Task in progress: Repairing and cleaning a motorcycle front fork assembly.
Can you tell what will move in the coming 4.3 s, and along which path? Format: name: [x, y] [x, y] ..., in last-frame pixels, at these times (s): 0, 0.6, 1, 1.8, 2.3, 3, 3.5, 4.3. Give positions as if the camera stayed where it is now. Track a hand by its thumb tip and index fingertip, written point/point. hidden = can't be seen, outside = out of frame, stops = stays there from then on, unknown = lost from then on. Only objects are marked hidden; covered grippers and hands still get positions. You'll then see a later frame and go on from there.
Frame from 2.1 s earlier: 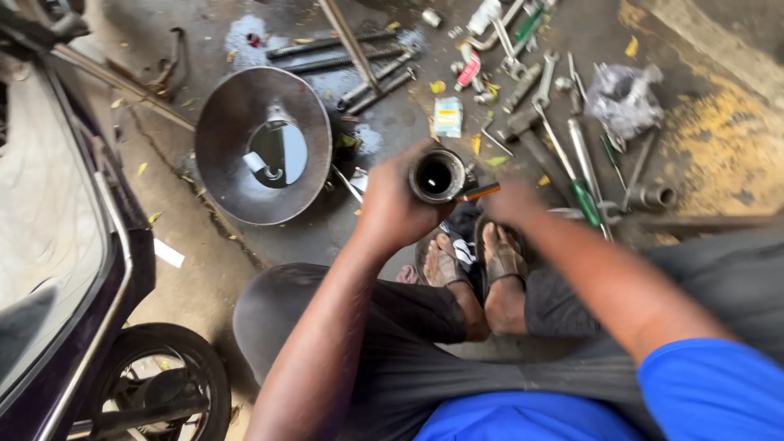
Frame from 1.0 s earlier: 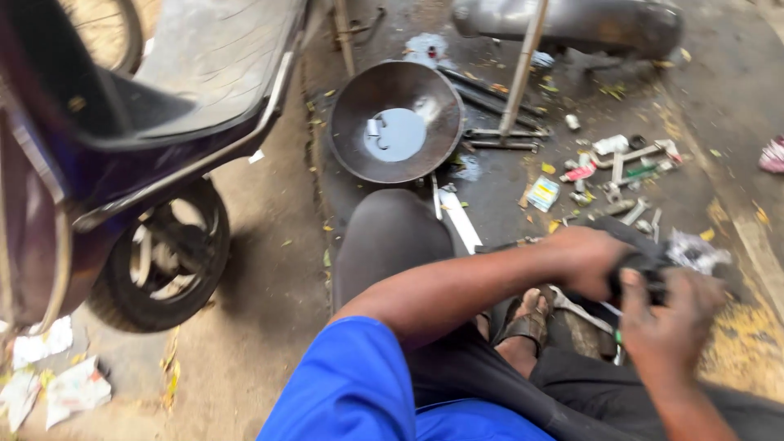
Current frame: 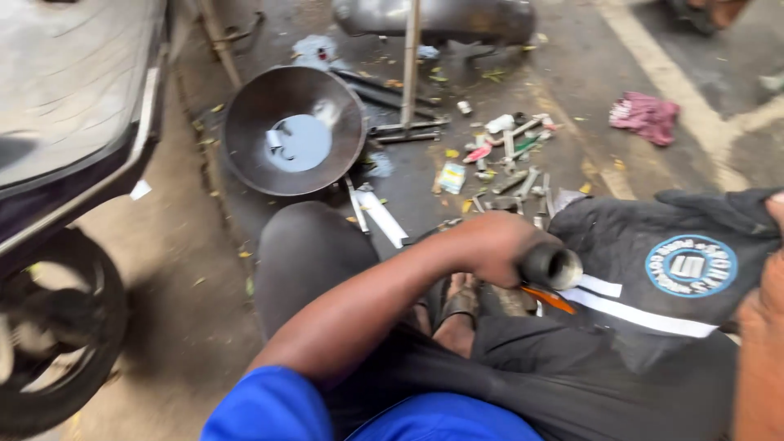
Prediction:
black fork outer tube with orange reflector: [527, 260] [516, 258] [498, 250] [491, 227] [494, 230] [485, 228] [487, 224] [496, 224]
dark rag with white stripes and logo: [578, 260] [576, 296] [573, 301] [573, 318] [579, 311] [565, 328] [560, 330] [574, 316]
left hand: [517, 286]/[560, 258] [519, 287]/[542, 263] [510, 277]/[539, 250] [521, 247]/[539, 218] [522, 248]/[534, 222] [514, 245]/[529, 227] [513, 244]/[527, 227] [516, 238]/[534, 219]

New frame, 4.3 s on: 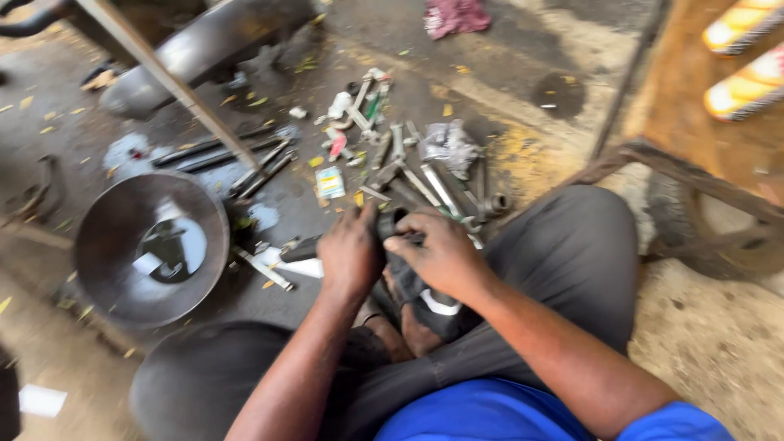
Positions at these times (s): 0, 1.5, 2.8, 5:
black fork outer tube with orange reflector: [345, 238] [361, 240] [386, 258] [407, 201]
dark rag with white stripes and logo: [431, 292] [438, 274] [525, 269] hidden
left hand: [371, 236]/[373, 210] [383, 249]/[373, 206] [395, 282]/[398, 233] [407, 234]/[404, 194]
right hand: [388, 246]/[400, 233] [437, 213]/[440, 210] [583, 186]/[568, 184] unknown

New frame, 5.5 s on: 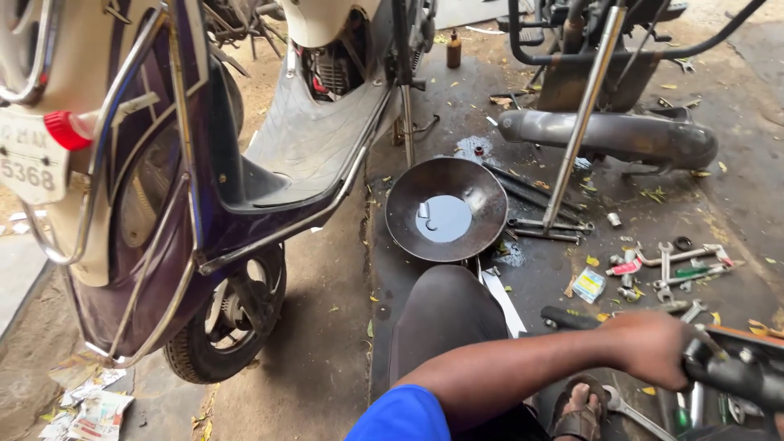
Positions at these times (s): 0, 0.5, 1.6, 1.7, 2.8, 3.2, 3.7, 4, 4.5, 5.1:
black fork outer tube with orange reflector: [668, 349] [657, 359] [634, 330] [637, 330] [662, 337] [650, 334] [651, 349] [633, 342] [623, 319] [636, 342]
dark rag with white stripes and logo: hidden hidden outside outside outside outside outside outside [660, 438] outside
left hand: [680, 381]/[705, 355] [653, 387]/[659, 355] [651, 355]/[672, 338] [651, 357]/[673, 342] [664, 365]/[698, 346] [655, 370]/[692, 350] [659, 374]/[697, 347] [637, 372]/[665, 346] [641, 345]/[669, 337] [656, 372]/[677, 358]

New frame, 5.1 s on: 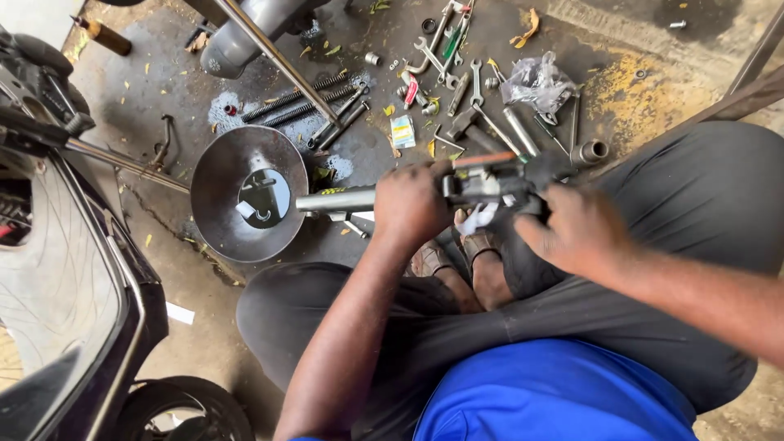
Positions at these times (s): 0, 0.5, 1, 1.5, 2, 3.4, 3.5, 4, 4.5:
black fork outer tube with orange reflector: [416, 192] [428, 193] [425, 189] [402, 186] [348, 174] [466, 31] [442, 22] [451, 33] [398, 109]
dark rag with white stripes and logo: [527, 196] [573, 182] [505, 255] [603, 243] [538, 259] [486, 181] [493, 180] [520, 208] [513, 217]
chrome fork inner tube with damper rod: [279, 59] [279, 59] [279, 59] [279, 59] [279, 59] outside outside [254, 52] [253, 123]
left hand: [447, 198]/[448, 171] [454, 212]/[457, 173] [443, 208]/[448, 191] [409, 200]/[416, 169] [407, 182]/[420, 164] outside/[220, 10] [221, 8]/[225, 26] [314, 65]/[318, 86] [308, 108]/[313, 126]
right hand: [524, 216]/[539, 207] [623, 138]/[601, 136] [530, 225]/[541, 216] [622, 214]/[570, 173] [455, 188]/[436, 215] [471, 155]/[469, 134] [453, 152]/[452, 130] [450, 163]/[450, 137] [451, 162]/[451, 136]

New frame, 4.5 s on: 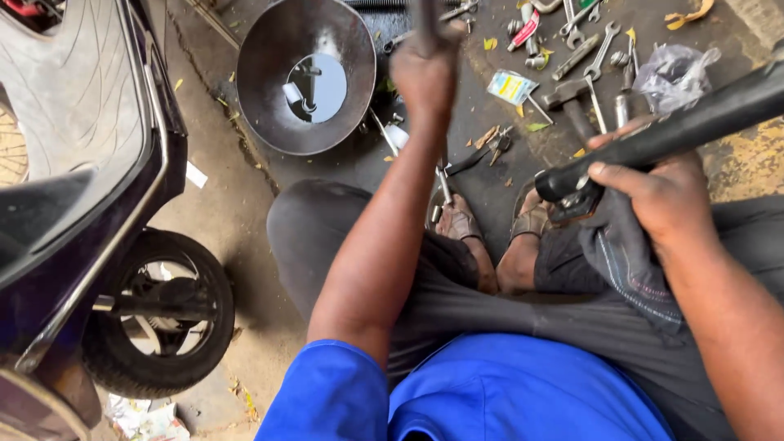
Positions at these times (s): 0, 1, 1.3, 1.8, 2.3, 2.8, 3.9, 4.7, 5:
black fork outer tube with orange reflector: [662, 137] [610, 127] [579, 129] [563, 147] stops
dark rag with white stripes and logo: [631, 263] [631, 225] [597, 236] [471, 200] [529, 185] outside outside outside outside
chrome fork inner tube with damper rod: [426, 37] outside outside outside outside outside outside outside outside
left hand: [462, 28]/[453, 50] outside/[493, 11] outside/[508, 13] outside/[508, 16] [521, 5]/[491, 25] [515, 19]/[487, 30] [511, 28]/[492, 32] [509, 23]/[488, 25] [503, 25]/[485, 33]
right hand: [595, 173]/[613, 145] [606, 160]/[630, 147] [575, 166]/[595, 148] [419, 208]/[425, 210] [480, 126]/[486, 138] outside outside outside outside

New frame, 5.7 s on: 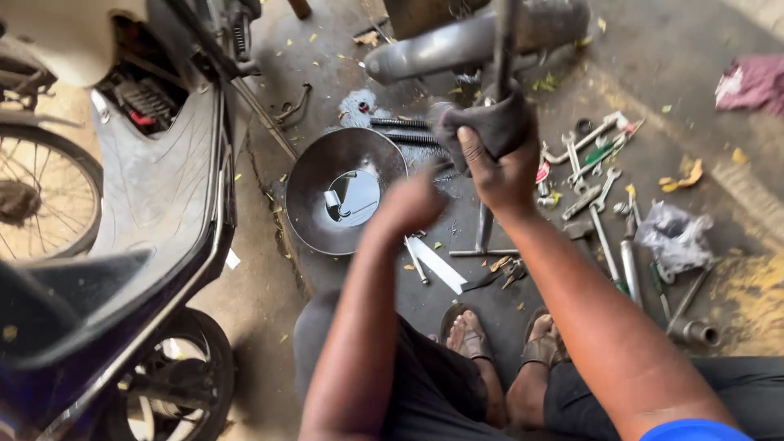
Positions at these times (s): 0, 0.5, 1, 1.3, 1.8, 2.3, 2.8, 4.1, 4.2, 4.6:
dark rag with white stripes and logo: [480, 126] [480, 258] [481, 268] [480, 241] [486, 219] [480, 138] [518, 152] [462, 101] [524, 79] [465, 107]
chrome fork inner tube with damper rod: [496, 129] [497, 148] [460, 144] [452, 150] [475, 139] [475, 102] [476, 113] [458, 129] [457, 132] [467, 128]
small metal end cap: hidden hidden hidden outside outside outside [463, 19] [452, 32] [447, 29] [453, 17]
left hand: [448, 197]/[446, 164] [567, 115]/[538, 139] [541, 103]/[521, 116] [529, 136]/[500, 147] [540, 107]/[532, 77] [503, 93]/[511, 77] [496, 98]/[496, 106] [482, 160]/[475, 151] [486, 160]/[477, 147] [466, 180]/[464, 154]
right hand: [464, 134]/[488, 112] [470, 256]/[480, 236] [460, 259]/[475, 254] [464, 242]/[480, 235] [465, 217]/[476, 205] [454, 129]/[466, 123] [510, 146]/[503, 134] [459, 118]/[452, 99] [495, 114]/[493, 85] [441, 118]/[470, 74]

